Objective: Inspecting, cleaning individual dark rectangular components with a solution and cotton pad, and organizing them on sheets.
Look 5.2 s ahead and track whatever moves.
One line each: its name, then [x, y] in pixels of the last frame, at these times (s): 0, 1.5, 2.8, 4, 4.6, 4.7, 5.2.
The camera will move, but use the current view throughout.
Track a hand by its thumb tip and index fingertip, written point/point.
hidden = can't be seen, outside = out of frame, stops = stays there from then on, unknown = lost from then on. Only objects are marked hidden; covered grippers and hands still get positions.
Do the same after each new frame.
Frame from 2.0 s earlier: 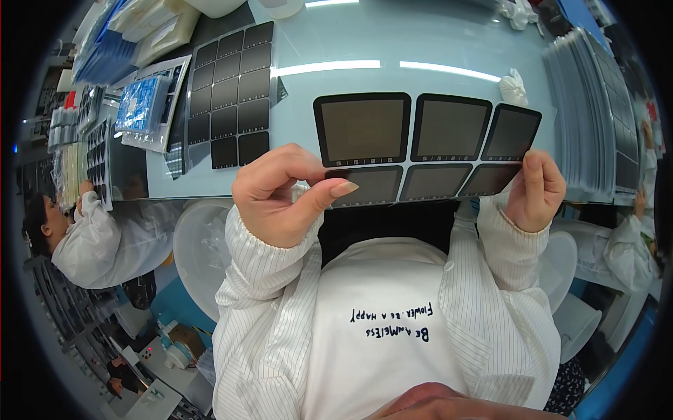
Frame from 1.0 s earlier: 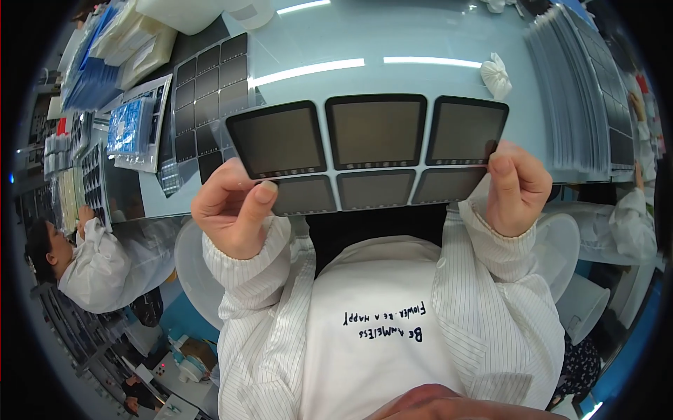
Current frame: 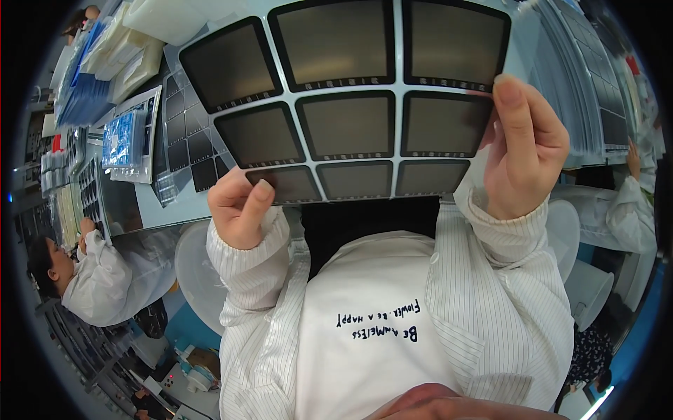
clear plastic sheet of dark rectangular panels: [352, 157] [401, 157] [393, 149] [358, 124] [383, 129] [444, 99] [387, 137]
dark rectangular panel: [286, 185] [321, 201] [309, 155] [271, 152] [240, 174] [209, 170] hidden
dark rectangular panel: hidden hidden [387, 210] hidden [371, 194] [405, 151] [365, 194]
dark rectangular panel: [230, 66] [297, 49] [288, 27] [268, 23] [302, 18] outside [285, 5]
left hand: [264, 188]/[267, 199] [303, 203]/[307, 200] [306, 189]/[313, 190] [334, 169]/[251, 106] [221, 167]/[227, 120] [197, 157]/[194, 124] [272, 204]/[293, 177]
right hand: [510, 91]/[492, 78] [536, 101]/[525, 72] [554, 65]/[536, 31] [497, 57]/[484, 44] [525, 72]/[513, 52] [550, 70]/[540, 53] [534, 52]/[520, 31]

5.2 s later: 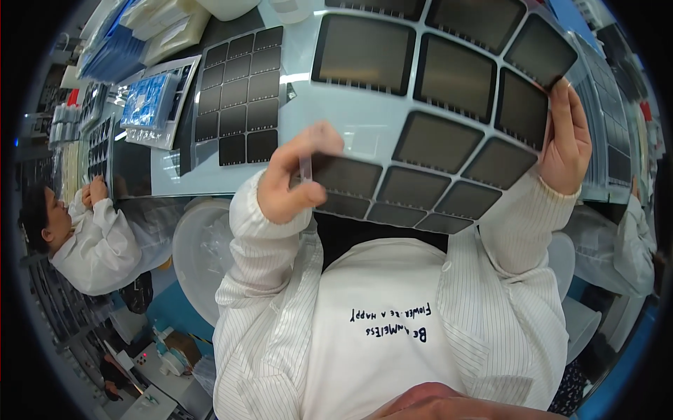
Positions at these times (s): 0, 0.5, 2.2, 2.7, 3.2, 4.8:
clear plastic sheet of dark rectangular panels: [439, 142] [397, 125] [432, 83] [462, 83] [492, 72] [406, 78]
dark rectangular panel: hidden hidden [273, 204] [297, 200] [323, 196] [231, 193]
dark rectangular panel: [412, 189] [387, 185] [422, 144] [448, 145] [479, 121] [404, 93]
left hand: [322, 185]/[339, 165] [283, 181]/[301, 193] [307, 197]/[292, 205] [341, 206]/[317, 206] [349, 202]/[340, 200] [250, 178]/[260, 183]
right hand: [561, 91]/[552, 73] [552, 66]/[541, 40] [573, 20]/[545, 11] [587, 50]/[570, 23] [610, 58]/[598, 53] unknown

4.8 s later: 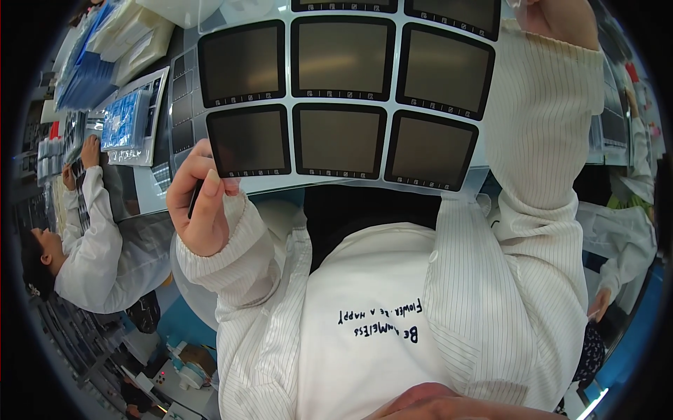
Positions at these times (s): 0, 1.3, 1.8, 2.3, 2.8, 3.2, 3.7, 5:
clear plastic sheet of dark rectangular panels: [342, 42] [367, 72] [371, 74] [381, 73] [385, 85] [381, 90] [375, 97] [363, 92]
dark rectangular panel: [196, 197] hidden hidden [265, 206] [273, 229] [281, 224] [290, 218] [324, 152]
dark rectangular panel: [342, 58] [370, 114] [375, 114] [388, 116] [392, 138] [388, 145] [379, 136] [379, 130]
dark rectangular panel: hidden hidden hidden hidden hidden hidden [322, 42] [308, 44]
left hand: [212, 179]/[224, 183] [264, 200]/[266, 220] [270, 202]/[271, 220] [280, 204]/[281, 224] [299, 230]/[292, 246] [296, 240]/[291, 252] [319, 220]/[312, 224] [352, 144]/[332, 155]

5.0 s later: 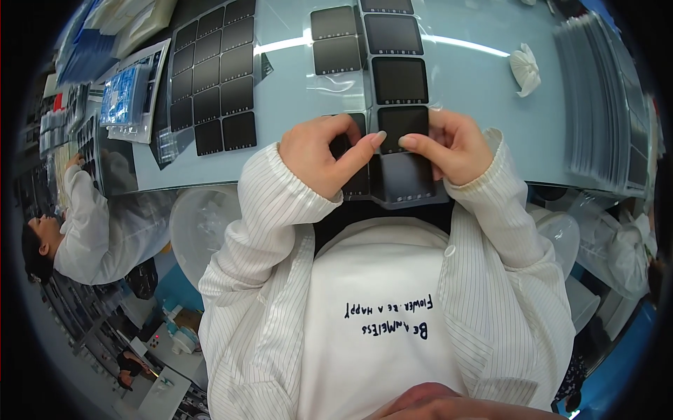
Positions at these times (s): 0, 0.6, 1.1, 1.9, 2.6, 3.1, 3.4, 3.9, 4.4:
clear plastic sheet of dark rectangular panels: [391, 84] [392, 98] [391, 112] [390, 111] [392, 117] [390, 127] [394, 132] [387, 140] [376, 144]
dark rectangular panel: [403, 128] [277, 125] [307, 179] [270, 130] [270, 38] [264, 71] [274, 81] [292, 101] [228, 116]
dark rectangular panel: [333, 22] [341, 29] [344, 36] [342, 36] [334, 31] [316, 82] [286, 93] [293, 104] [242, 121]
left hand: [372, 142]/[349, 147] [268, 129]/[285, 142] [283, 177]/[325, 180] [268, 119]/[295, 92] [301, 27]/[294, 22] [275, 51]/[297, 65] [274, 82]/[311, 104] [277, 71]/[329, 82] [237, 118]/[260, 77]
right hand: [403, 143]/[405, 140] [439, 150]/[450, 115] [438, 176]/[443, 133] [439, 88]/[433, 80] [465, 64]/[445, 64] [438, 60]/[428, 73] [433, 63]/[418, 69] [434, 64]/[419, 65] [421, 67]/[408, 70]

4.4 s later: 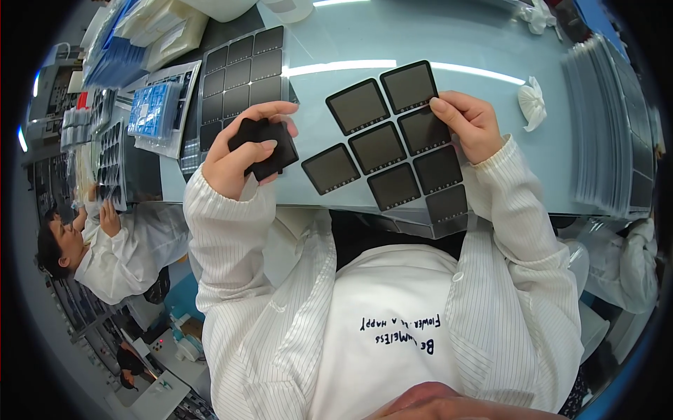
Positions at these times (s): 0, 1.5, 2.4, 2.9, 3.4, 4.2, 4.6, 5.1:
clear plastic sheet of dark rectangular panels: [391, 176] [406, 153] [409, 156] [398, 141] [373, 130] [409, 125] stops
crumpled white cleaning cloth: [531, 104] [531, 104] [531, 104] [531, 104] [531, 104] [531, 101] [452, 86] [434, 127]
left hand: [266, 149]/[287, 110] [265, 199]/[273, 203] [327, 178]/[330, 146] [319, 189]/[324, 155] [287, 189]/[273, 131] [333, 141]/[329, 103] [346, 120]/[340, 79] [351, 127]/[346, 84]
right hand: [435, 104]/[423, 106] [464, 85]/[455, 70] [483, 82]/[471, 60] [471, 82]/[465, 71] [465, 73]/[455, 63] [524, 109]/[536, 92] [458, 87]/[468, 70] [438, 137]/[444, 118]

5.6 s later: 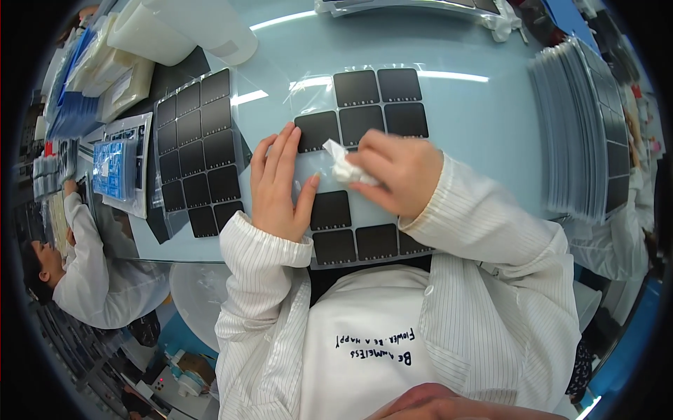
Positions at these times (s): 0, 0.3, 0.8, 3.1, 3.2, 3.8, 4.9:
clear plastic sheet of dark rectangular panels: [366, 157] [366, 157] [366, 157] [366, 179] stops
crumpled white cleaning cloth: [348, 166] [345, 112] [357, 61] [435, 191] [421, 200] [312, 229] [410, 213]
left hand: [309, 176]/[296, 131] [311, 177]/[298, 131] [312, 177]/[296, 127] [291, 155]/[272, 110] [291, 153]/[272, 108] [302, 236]/[290, 210] [298, 238]/[281, 210]
right hand: [363, 163]/[365, 140] [358, 112]/[366, 94] [352, 78]/[365, 63] [421, 201]/[434, 184] [416, 205]/[430, 188] [312, 238]/[320, 219] [406, 209]/[421, 198]

